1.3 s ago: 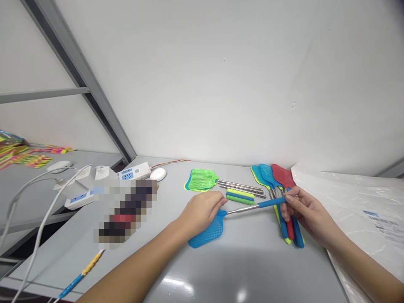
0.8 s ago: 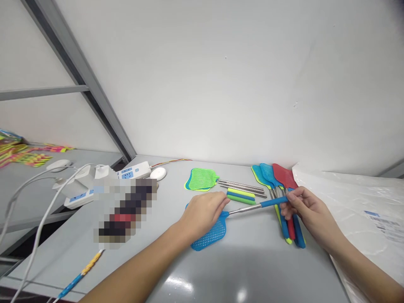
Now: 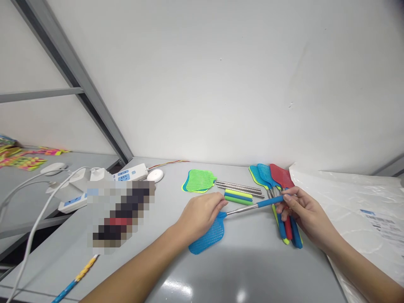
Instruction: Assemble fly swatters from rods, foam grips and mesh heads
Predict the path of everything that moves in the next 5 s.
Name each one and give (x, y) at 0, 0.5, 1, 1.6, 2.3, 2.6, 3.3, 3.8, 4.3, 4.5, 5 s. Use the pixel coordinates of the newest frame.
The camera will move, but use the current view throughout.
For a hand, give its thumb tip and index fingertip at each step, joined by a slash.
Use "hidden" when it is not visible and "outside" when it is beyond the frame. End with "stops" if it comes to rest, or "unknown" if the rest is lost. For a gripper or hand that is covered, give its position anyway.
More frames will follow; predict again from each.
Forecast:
blue telescopic fly swatter: (236, 211) (235, 209) (235, 208) (234, 216) (229, 178) (208, 205) (208, 199) (215, 195) (214, 201) (215, 207) (216, 218)
left hand: (224, 202)/(221, 209) (221, 198)/(219, 205) (222, 199)/(220, 206) (223, 201)/(219, 206) (213, 207)/(229, 199) (190, 175)/(205, 178) (197, 179)/(211, 188) (227, 205)/(234, 211) (225, 232)/(232, 231) (212, 207)/(211, 202) (209, 218)/(206, 222)
right hand: (285, 195)/(284, 198) (285, 196)/(284, 198) (285, 197)/(284, 198) (281, 212)/(280, 211) (258, 211)/(257, 209) (228, 246)/(227, 251) (224, 224)/(224, 239) (234, 217)/(230, 219) (238, 215)/(237, 222) (237, 223)/(238, 228) (240, 224)/(239, 223)

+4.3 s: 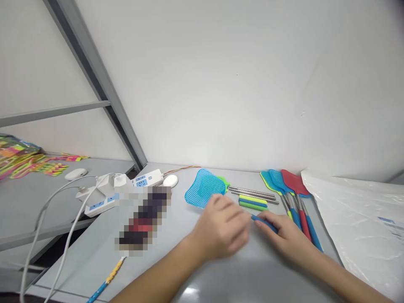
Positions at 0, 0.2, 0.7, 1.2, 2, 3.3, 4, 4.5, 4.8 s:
blue telescopic fly swatter: (232, 207) (234, 213) (235, 224) (237, 223) (249, 224) (254, 204) (244, 216) (241, 202) (238, 195)
left hand: (250, 237)/(255, 237) (233, 213)/(231, 208) (229, 223)/(226, 227) (233, 222)/(228, 227) (250, 225)/(244, 229) (231, 197)/(229, 199) (249, 217)/(251, 221) (224, 199)/(232, 203) (214, 190)/(220, 194)
right hand: (258, 221)/(257, 227) (257, 228)/(257, 234) (260, 230)/(257, 229) (255, 227)/(254, 228) (251, 226)/(251, 228) (267, 207)/(267, 210) (265, 219)/(264, 221) (273, 210)/(271, 213) (280, 207)/(277, 206)

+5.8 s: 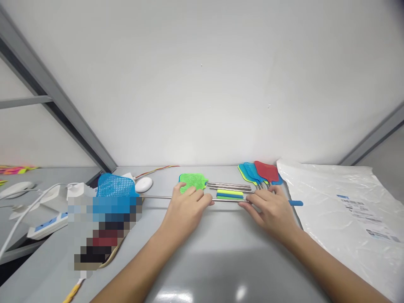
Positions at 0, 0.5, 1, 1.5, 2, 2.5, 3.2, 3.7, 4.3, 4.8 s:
blue telescopic fly swatter: (202, 200) (195, 186) (183, 202) (168, 190) (187, 198) (157, 199) (148, 187) (166, 187) (148, 185) (149, 189)
left hand: (206, 199)/(208, 204) (189, 185)/(186, 187) (215, 202)/(220, 201) (197, 190)/(202, 194) (207, 196)/(212, 195) (221, 201)/(219, 202) (199, 188)/(196, 191) (205, 191)/(202, 190) (194, 186)/(190, 187) (202, 191)/(203, 191)
right hand: (244, 202)/(249, 204) (253, 193)/(257, 196) (240, 204)/(246, 207) (249, 195)/(254, 198) (266, 194)/(269, 194) (245, 204)/(247, 204) (255, 194)/(259, 195) (254, 195)/(259, 197) (260, 190)/(265, 193) (253, 197)/(257, 195)

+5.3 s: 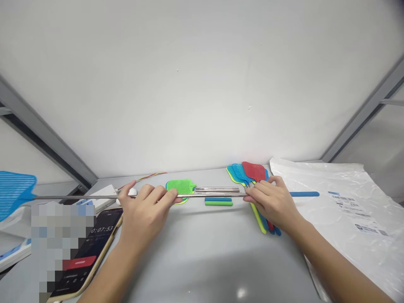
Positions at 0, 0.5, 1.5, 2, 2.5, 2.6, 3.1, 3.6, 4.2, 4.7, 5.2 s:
blue telescopic fly swatter: (148, 196) (162, 191) (211, 202) (234, 194) (243, 191) (243, 191) (255, 191) (255, 190) (259, 187) (262, 188) (273, 191)
left hand: (176, 194)/(173, 196) (160, 190)/(160, 191) (191, 203)/(190, 204) (172, 195)/(169, 193) (179, 198)/(181, 201) (179, 198)/(181, 201) (186, 203)/(187, 207) (186, 205)/(187, 198) (149, 181)/(146, 177) (153, 184)/(147, 177) (172, 190)/(166, 184)
right hand: (246, 194)/(250, 195) (259, 184)/(257, 183) (240, 203)/(246, 201) (248, 194)/(254, 196) (250, 190)/(258, 191) (251, 190)/(259, 191) (248, 193)/(259, 193) (246, 192)/(254, 193) (262, 186)/(270, 187) (261, 188)/(269, 190) (252, 193)/(263, 194)

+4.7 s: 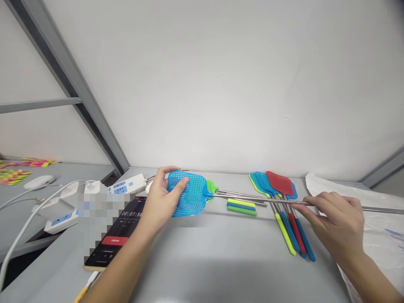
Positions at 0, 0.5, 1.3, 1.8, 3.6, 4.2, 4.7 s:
blue telescopic fly swatter: (303, 203) (316, 208) (302, 202) (283, 203) (288, 207) (304, 220) (304, 220)
left hand: (188, 179)/(180, 171) (202, 188)/(195, 180) (187, 175)/(181, 169) (176, 172)/(174, 166) (205, 197)/(210, 199) (223, 214)/(228, 218) (235, 219)/(238, 221)
right hand: (294, 202)/(304, 205) (285, 206)/(297, 208) (289, 206)/(295, 204) (287, 209)/(293, 205) (279, 209)/(286, 207) (268, 219)/(280, 220) (262, 221)/(276, 225)

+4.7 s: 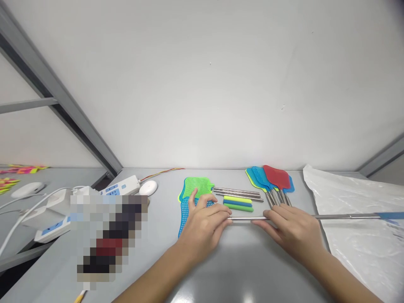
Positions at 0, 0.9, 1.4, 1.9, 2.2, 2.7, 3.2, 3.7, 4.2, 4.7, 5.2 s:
blue telescopic fly swatter: (300, 218) (300, 219) (266, 199) (269, 203) (271, 204) (270, 205) (245, 198) (224, 201) (213, 199) (215, 198) (229, 210)
left hand: (230, 219)/(233, 221) (206, 194)/(206, 187) (187, 181)/(189, 180) (185, 182)/(186, 181) (187, 184)/(187, 185) (188, 184)/(188, 185) (178, 178)/(189, 176) (160, 176)/(176, 179) (152, 175)/(169, 177) (154, 176)/(167, 186) (185, 187)/(202, 197)
right hand: (258, 219)/(272, 223) (261, 214)/(272, 218) (275, 202)/(278, 200) (276, 206)/(285, 207) (277, 206)/(292, 212) (279, 206)/(291, 212) (270, 209)/(273, 209) (265, 213)/(269, 212) (264, 216)/(268, 219) (269, 216)/(276, 218) (258, 223)/(264, 224)

